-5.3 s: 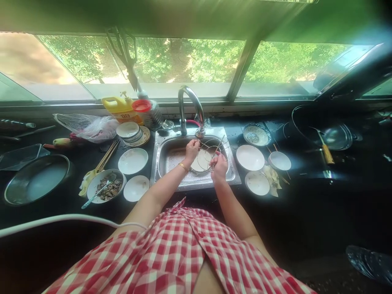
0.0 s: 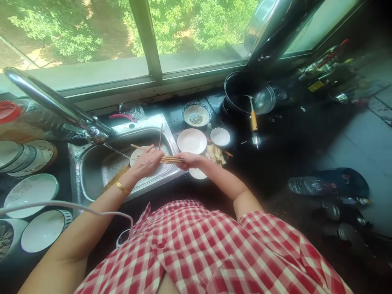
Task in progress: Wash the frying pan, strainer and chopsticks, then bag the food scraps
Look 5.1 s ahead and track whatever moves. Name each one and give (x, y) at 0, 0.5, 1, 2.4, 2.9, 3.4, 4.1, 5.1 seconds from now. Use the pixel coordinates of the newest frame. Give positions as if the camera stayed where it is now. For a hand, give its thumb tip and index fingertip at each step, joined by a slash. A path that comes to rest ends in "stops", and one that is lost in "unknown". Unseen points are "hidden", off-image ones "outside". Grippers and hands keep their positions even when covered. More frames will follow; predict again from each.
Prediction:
bunch of wooden chopsticks: (153, 155) (130, 151) (103, 157) (145, 150) (145, 160) (144, 158) (145, 154) (143, 151)
pair of wooden chopsticks: (226, 152) (222, 153) (240, 160) hidden hidden hidden hidden hidden
left hand: (163, 160)/(164, 161) (134, 159)/(132, 158) (109, 150)/(110, 155) (147, 153)/(148, 148) (133, 166)/(135, 165) unknown
right hand: (169, 164)/(169, 166) (224, 155)/(226, 155) (247, 175)/(248, 177) (143, 144)/(143, 144) (138, 154)/(141, 155) (137, 154)/(143, 156) (138, 149)/(142, 150) (132, 150)/(138, 151)

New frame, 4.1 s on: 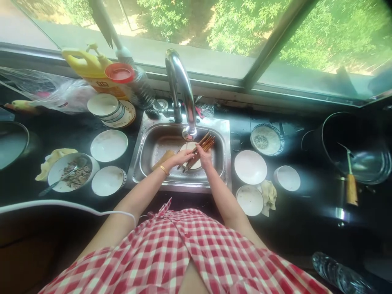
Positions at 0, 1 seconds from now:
left hand: (194, 156)/(194, 160) (190, 154)/(194, 151)

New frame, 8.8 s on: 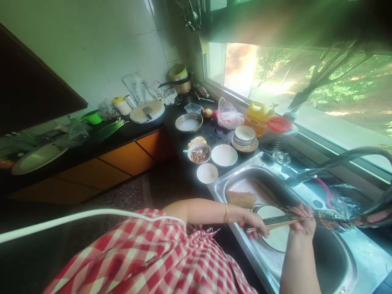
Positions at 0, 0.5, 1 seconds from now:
bunch of wooden chopsticks: (282, 221) (278, 215) (269, 210)
left hand: (265, 243)/(265, 237) (254, 229)/(257, 224) (265, 221)/(262, 218)

